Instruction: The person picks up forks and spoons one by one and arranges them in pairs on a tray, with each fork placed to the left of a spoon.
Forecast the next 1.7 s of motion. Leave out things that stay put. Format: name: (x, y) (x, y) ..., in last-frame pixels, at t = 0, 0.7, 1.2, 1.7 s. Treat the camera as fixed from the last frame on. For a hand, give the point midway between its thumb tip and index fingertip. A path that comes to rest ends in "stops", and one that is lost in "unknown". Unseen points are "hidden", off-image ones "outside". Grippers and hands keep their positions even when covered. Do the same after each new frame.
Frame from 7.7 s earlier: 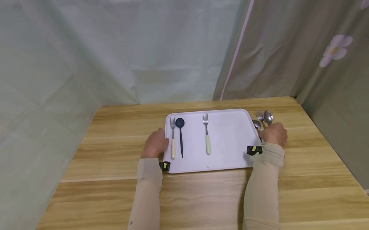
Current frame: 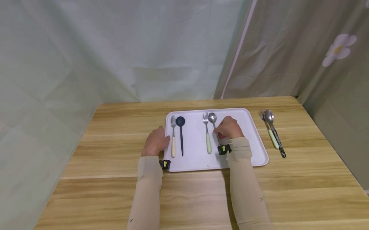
right hand: (211, 132) (211, 136) (212, 137) (219, 130)

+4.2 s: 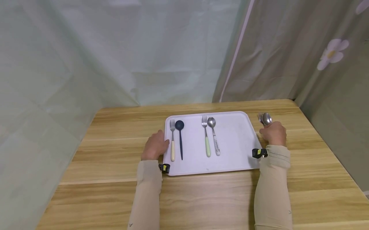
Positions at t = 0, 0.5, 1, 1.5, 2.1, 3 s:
green-handled fork: (266, 130) (267, 131) (262, 132) (260, 132) (258, 132) (251, 130)
right hand: (259, 133) (262, 135) (256, 136) (255, 136) (253, 134) (245, 134)

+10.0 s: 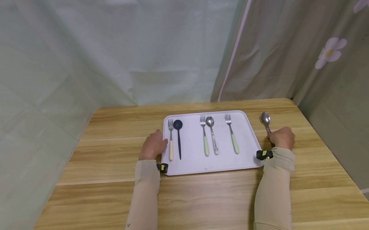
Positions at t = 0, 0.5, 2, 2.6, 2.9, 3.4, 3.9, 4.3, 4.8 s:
large steel spoon: (271, 136) (270, 137) (262, 135) (258, 134) (257, 134) (255, 134) (254, 133) (252, 133) (250, 132)
right hand: (268, 137) (267, 136) (255, 134) (253, 132) (251, 132) (249, 132) (248, 132) (246, 132) (245, 131)

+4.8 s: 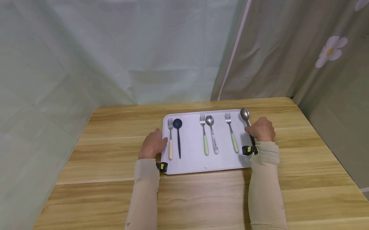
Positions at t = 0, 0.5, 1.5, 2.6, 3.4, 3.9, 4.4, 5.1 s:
large steel spoon: (250, 132) (249, 132) (244, 133) stops
right hand: (244, 131) (243, 131) (239, 131) (238, 133) (237, 133) (236, 133) (236, 134) (237, 137)

